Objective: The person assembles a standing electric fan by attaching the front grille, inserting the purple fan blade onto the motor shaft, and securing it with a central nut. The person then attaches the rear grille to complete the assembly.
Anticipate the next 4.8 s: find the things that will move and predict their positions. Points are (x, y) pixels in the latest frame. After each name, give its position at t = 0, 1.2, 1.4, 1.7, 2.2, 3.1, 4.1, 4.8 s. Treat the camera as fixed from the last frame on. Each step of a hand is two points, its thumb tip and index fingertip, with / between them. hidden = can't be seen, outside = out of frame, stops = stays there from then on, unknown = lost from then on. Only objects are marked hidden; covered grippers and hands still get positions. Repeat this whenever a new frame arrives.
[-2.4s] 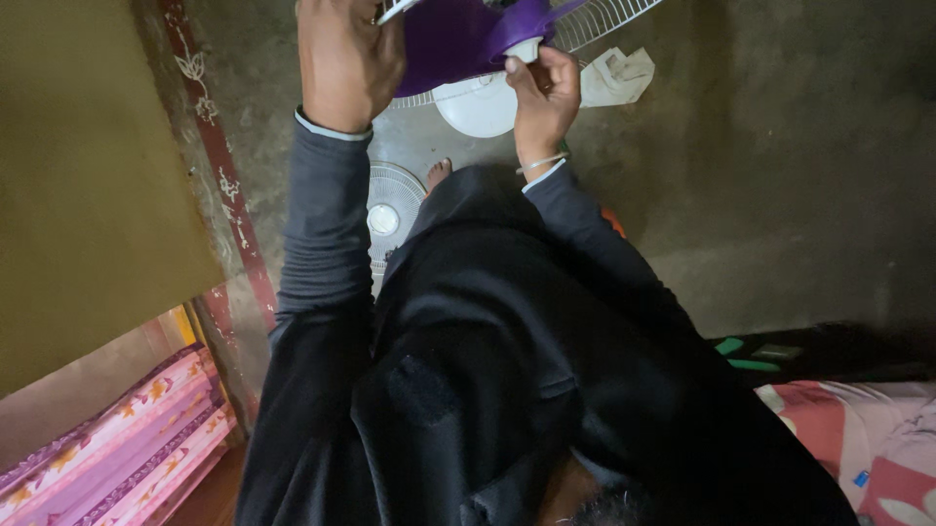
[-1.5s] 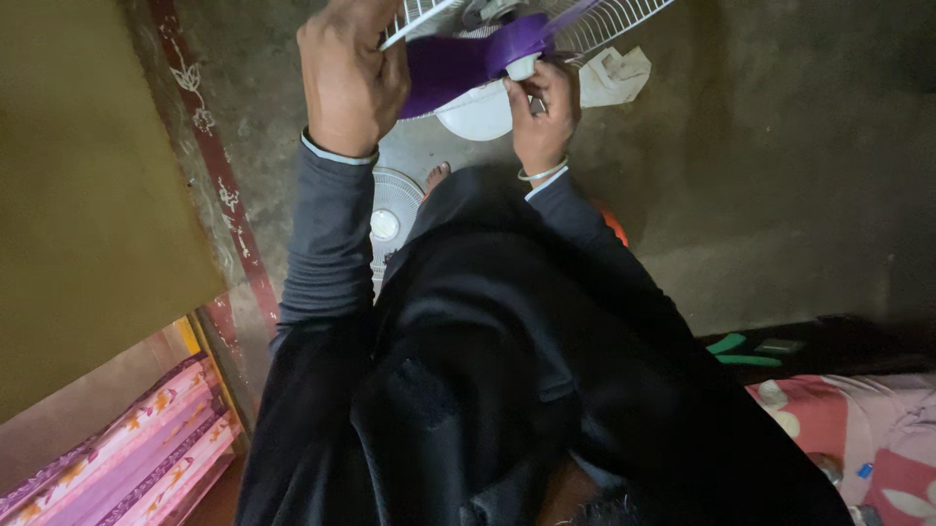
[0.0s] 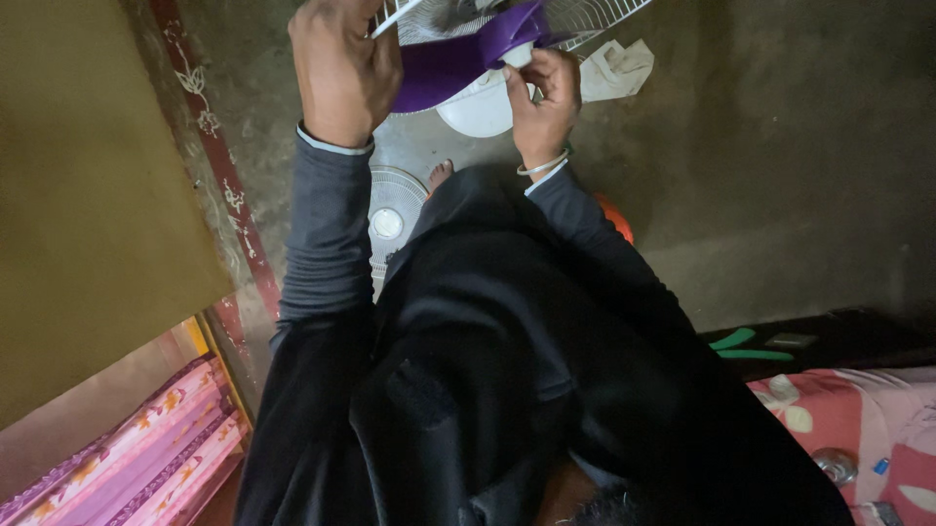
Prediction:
white fan blade nut: (518, 56) (516, 58) (514, 60) (516, 62) (516, 63) stops
left hand: (380, 16)/(382, 11) (456, 75)/outside (458, 68)/outside (457, 67)/outside (464, 65)/outside (466, 74)/outside (465, 68)/outside (473, 79)/outside
right hand: (509, 69)/(531, 54) (513, 67)/(530, 54) (517, 66)/(526, 59) (516, 70)/(532, 58) (507, 78)/(531, 59) (516, 68)/(522, 68) (513, 74)/(513, 78) (508, 77)/(509, 87)

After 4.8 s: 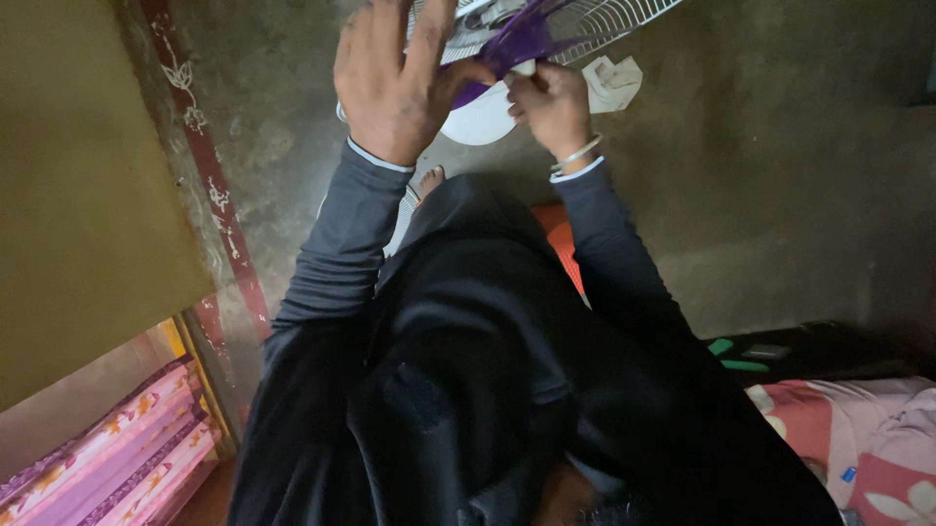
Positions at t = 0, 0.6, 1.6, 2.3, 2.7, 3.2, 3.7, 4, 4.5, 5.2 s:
left hand: (484, 79)/outside (482, 71)/outside (483, 63)/outside (487, 72)/outside (487, 64)/outside (497, 63)/(485, 0) (497, 73)/(487, 41) (491, 78)/(489, 30) (492, 78)/(492, 22) (500, 77)/(491, 44)
right hand: (514, 77)/(514, 86) (520, 67)/(509, 79) (505, 78)/(514, 74) (509, 80)/(532, 61) (541, 62)/(515, 79) (536, 53)/(506, 68) (504, 74)/(521, 50) (525, 71)/(508, 77) (501, 80)/(516, 62) (515, 82)/(521, 70)

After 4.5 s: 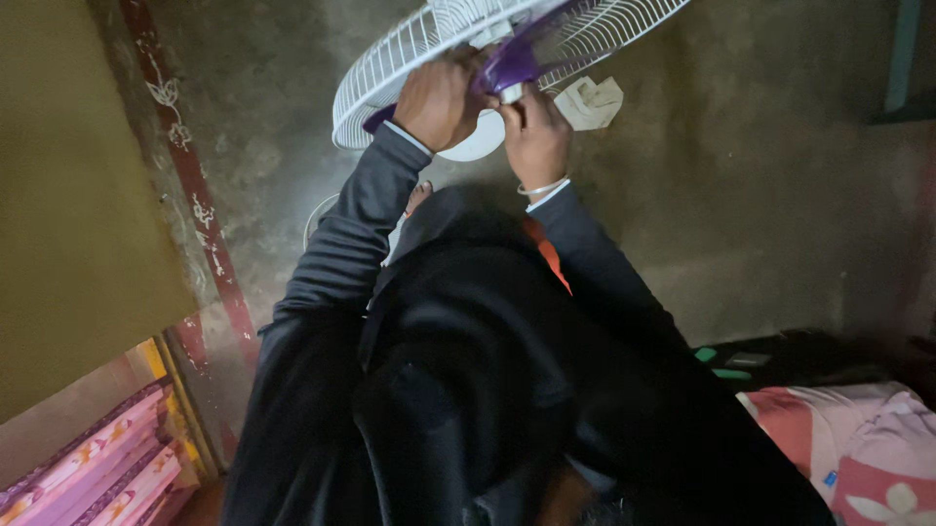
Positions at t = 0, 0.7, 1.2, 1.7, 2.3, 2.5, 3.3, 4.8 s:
white fan blade nut: (510, 94) (515, 96) (522, 92) (521, 90) (524, 87) (525, 89) (526, 85) (494, 52)
purple fan blade: (507, 67) (512, 69) (518, 66) (517, 63) (521, 64) (522, 62) (520, 61) (485, 35)
left hand: (490, 99)/(490, 48) (497, 99)/(488, 68) (498, 98)/(487, 78) (499, 99)/(497, 65) (501, 99)/(494, 66) (497, 96)/(496, 64) (509, 96)/(483, 80) (460, 177)/(459, 159)
right hand: (498, 101)/(511, 85) (511, 103)/(516, 92) (513, 99)/(514, 96) (528, 92)/(516, 103) (516, 99)/(526, 89) (525, 95)/(516, 103) (522, 90)/(518, 94) (539, 56)/(545, 14)

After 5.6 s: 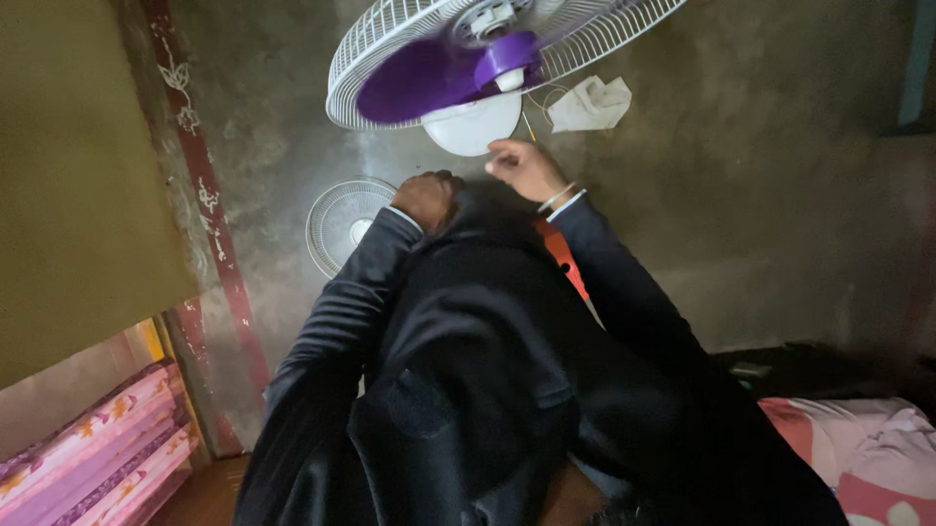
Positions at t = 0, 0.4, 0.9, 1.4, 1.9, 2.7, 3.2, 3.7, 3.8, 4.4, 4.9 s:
white fan blade nut: (509, 80) (509, 80) (509, 80) hidden hidden (570, 172) (564, 178) hidden hidden hidden hidden
purple fan blade: (505, 60) (518, 60) (551, 88) (557, 111) (569, 127) (578, 152) (575, 154) (578, 156) (580, 162) (583, 156) (591, 152)
left hand: (457, 206)/(457, 190) (459, 208)/(457, 184) (461, 211)/(451, 189) (494, 194)/(483, 155) (494, 201)/(492, 165) (491, 214)/(488, 187) (500, 221)/(494, 192) (536, 206)/(540, 171) (538, 197)/(537, 158) (522, 184)/(525, 140) (522, 192)/(529, 144)
right hand: (489, 170)/(488, 150) (553, 129)/(568, 104) (581, 135)/(643, 95) (606, 125)/(658, 89) (612, 124)/(652, 97) (580, 179)/(589, 165) (573, 182)/(580, 170) (603, 179)/(605, 159) (614, 185)/(606, 164) (564, 177)/(583, 156) (594, 167)/(577, 149)

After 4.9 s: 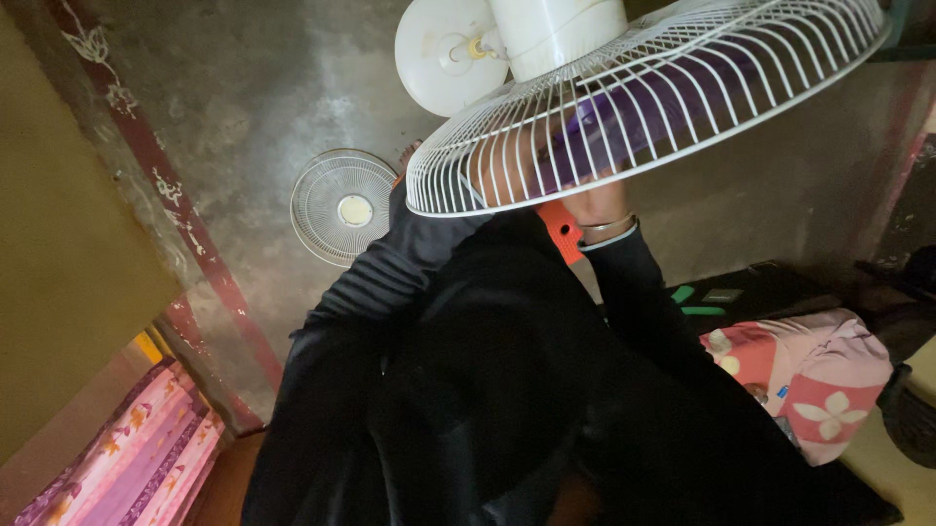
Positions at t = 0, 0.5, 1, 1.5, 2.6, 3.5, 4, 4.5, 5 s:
white fan blade nut: hidden (595, 155) (582, 144) (597, 136) (577, 129) (579, 132) (571, 122) (565, 121) (534, 149)
purple fan blade: (597, 129) (591, 124) (581, 111) (595, 107) (576, 98) (577, 101) (566, 95) (559, 78) (546, 66)
left hand: (524, 176)/(528, 124) (535, 163)/(541, 106) (541, 151)/(547, 92) (534, 144)/(548, 91) (565, 138)/(563, 94) (558, 133)/(559, 84) (555, 133)/(558, 104) (548, 120)/(546, 87) (481, 190)/(454, 174)
right hand: (602, 136)/(582, 116) (595, 150)/(603, 147) (577, 139)/(587, 135) (605, 135)/(599, 134) (578, 126)/(595, 111) (580, 122)/(589, 122) (566, 121)/(570, 109) (558, 113)/(573, 94) (580, 98)/(616, 55)

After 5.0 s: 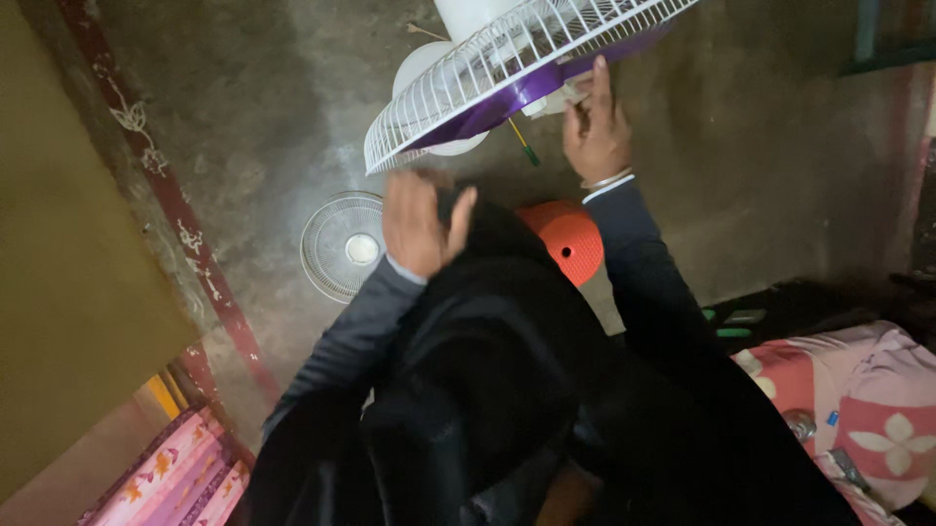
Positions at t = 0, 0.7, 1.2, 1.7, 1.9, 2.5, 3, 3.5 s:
purple fan blade: (531, 83) (521, 78) (528, 89) (533, 101) (534, 102) (535, 96) (531, 99) (552, 111)
left hand: (477, 196)/(451, 183) (502, 249)/(487, 235) (495, 243)/(483, 228) (495, 243)/(485, 228) (495, 242)/(485, 226) (487, 246)/(487, 234) (484, 219)/(446, 170) (492, 224)/(470, 175)
right hand: (565, 111)/(595, 69) (568, 136)/(598, 101) (563, 128)/(614, 78) (553, 133)/(606, 86) (553, 133)/(585, 88) (507, 173)/(487, 159) (547, 137)/(597, 103) (583, 130)/(617, 94)

